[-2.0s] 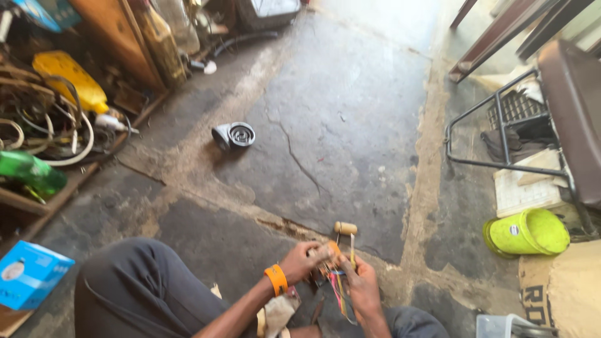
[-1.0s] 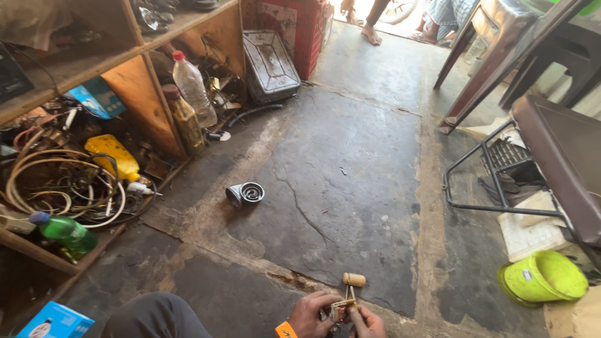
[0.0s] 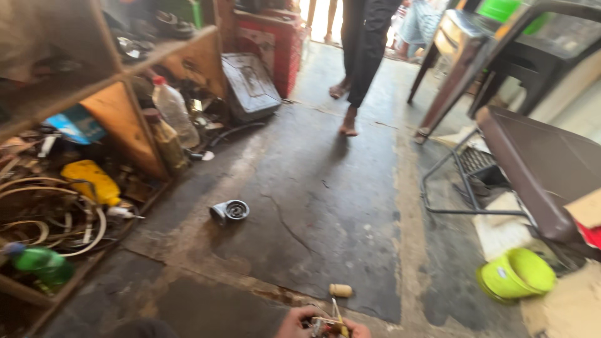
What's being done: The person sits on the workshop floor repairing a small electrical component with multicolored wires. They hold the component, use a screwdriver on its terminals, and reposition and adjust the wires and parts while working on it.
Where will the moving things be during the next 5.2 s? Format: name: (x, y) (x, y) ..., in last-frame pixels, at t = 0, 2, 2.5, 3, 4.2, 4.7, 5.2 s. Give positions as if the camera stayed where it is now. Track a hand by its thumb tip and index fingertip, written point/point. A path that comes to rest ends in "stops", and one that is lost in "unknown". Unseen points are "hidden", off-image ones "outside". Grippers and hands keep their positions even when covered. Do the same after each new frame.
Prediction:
small circuit board with multicolored wires: (327, 328) hidden hidden (314, 320) (314, 317) (316, 326) (319, 324)
yellow-handled screwdriver: (341, 321) hidden hidden hidden (335, 320) (329, 332) (333, 331)

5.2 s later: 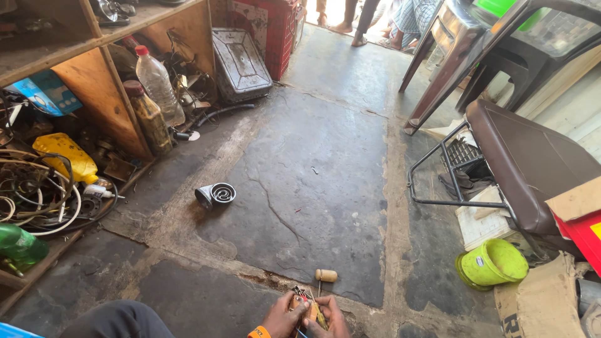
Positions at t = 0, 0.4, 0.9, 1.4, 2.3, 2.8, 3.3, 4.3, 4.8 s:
small circuit board with multicolored wires: (305, 306) (307, 309) (305, 308) (306, 304) (314, 306) (319, 310) (310, 306) stops
yellow-handled screwdriver: (318, 313) (318, 316) (319, 313) (321, 311) (330, 306) (330, 311) (326, 312) (323, 315) (322, 315)
left hand: (306, 302)/(301, 301) (306, 306)/(303, 303) (304, 303)/(300, 303) (306, 305)/(303, 301) (310, 306)/(311, 302) (316, 308)/(313, 306) (308, 299)/(306, 302) (304, 294)/(308, 297) (304, 296)/(306, 297)
right hand: (306, 320)/(313, 302) (308, 321)/(315, 302) (307, 323)/(312, 300) (310, 317)/(310, 303) (324, 315)/(318, 317) (322, 320)/(316, 312) (315, 321)/(312, 313) (308, 321)/(307, 306) (304, 323)/(306, 308)

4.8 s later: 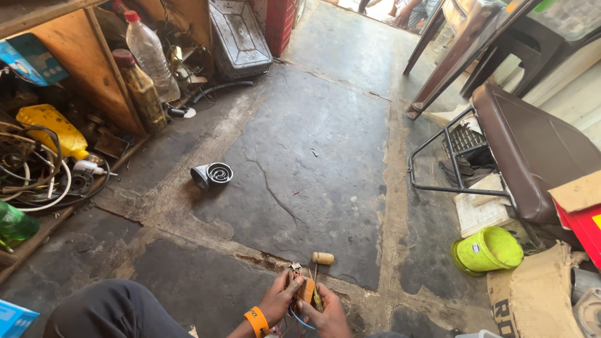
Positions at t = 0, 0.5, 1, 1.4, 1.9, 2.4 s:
left hand: (300, 278)/(302, 278) (299, 279)/(296, 281) (298, 278)/(295, 284) (296, 278)/(294, 283) (290, 276)/(284, 280) (296, 279)/(291, 281)
right hand: (299, 304)/(301, 289) (299, 305)/(300, 291) (296, 305)/(299, 292) (296, 306)/(300, 292) (293, 304)/(305, 275) (303, 296)/(313, 274)

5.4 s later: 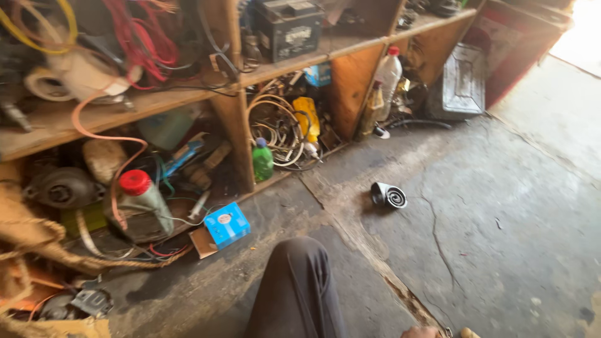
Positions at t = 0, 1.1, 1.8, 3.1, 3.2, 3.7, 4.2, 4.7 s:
right hand: (400, 317)/(407, 315) outside outside outside outside outside outside outside

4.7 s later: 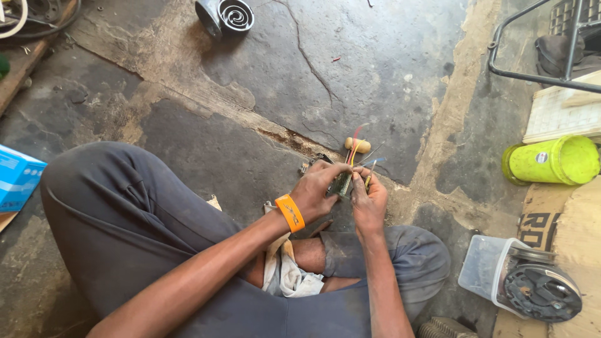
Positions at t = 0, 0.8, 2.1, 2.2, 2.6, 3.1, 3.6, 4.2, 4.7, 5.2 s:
small circuit board with multicolored wires: (344, 182) (322, 175) (340, 188) (338, 191) (335, 191) (343, 180) (326, 175) (339, 186) (331, 182) (321, 181)
yellow-handled screwdriver: (368, 178) (351, 192) (356, 187) (354, 185) (348, 212) (358, 178) (342, 194) (358, 179) (356, 185) (352, 193)
left hand: (337, 198)/(347, 169) (317, 153)/(330, 173) (342, 187)/(345, 177) (342, 194)/(347, 175) (334, 207)/(357, 179) (344, 194)/(351, 168) (327, 157)/(328, 180) (346, 183)/(352, 169) (344, 170)/(348, 161) (327, 159)/(330, 172)
right hand: (355, 175)/(351, 171) (336, 190)/(337, 184) (346, 184)/(340, 186) (348, 182)/(341, 187) (353, 183)/(347, 187) (351, 178)/(345, 183) (332, 191)/(333, 187) (351, 179)/(344, 186) (348, 182)/(343, 184) (335, 192)/(335, 184)

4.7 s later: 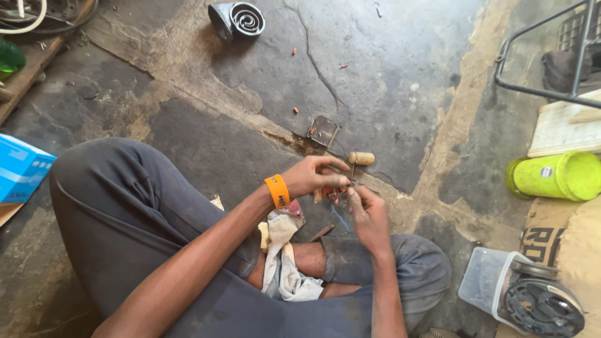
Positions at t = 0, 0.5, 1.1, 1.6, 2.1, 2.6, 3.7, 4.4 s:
small circuit board with multicolored wires: (332, 192) (321, 190) (332, 187) (340, 187) (308, 134) (285, 98) (249, 55) (266, 65)
yellow-handled screwdriver: (355, 196) (352, 204) (358, 190) (363, 185) (363, 193) (356, 157) (316, 42) (343, 134)
tiny orange-red piece: (294, 51) (294, 51) (294, 51) (294, 51) (294, 51) (294, 51) hidden (313, 133)
left hand: (344, 181)/(349, 172) (328, 168)/(331, 182) (337, 176)/(351, 169) (340, 193)/(351, 169) (315, 120)/(310, 114) (283, 74)/(285, 72) (240, 28)/(244, 32) (256, 35)/(258, 40)
right hand: (348, 192)/(343, 194) (334, 202)/(335, 194) (344, 186)/(343, 183) (356, 181)/(346, 187) (353, 190)/(349, 186) (348, 161)/(342, 154) (306, 50)/(313, 48) (337, 141)/(336, 132)

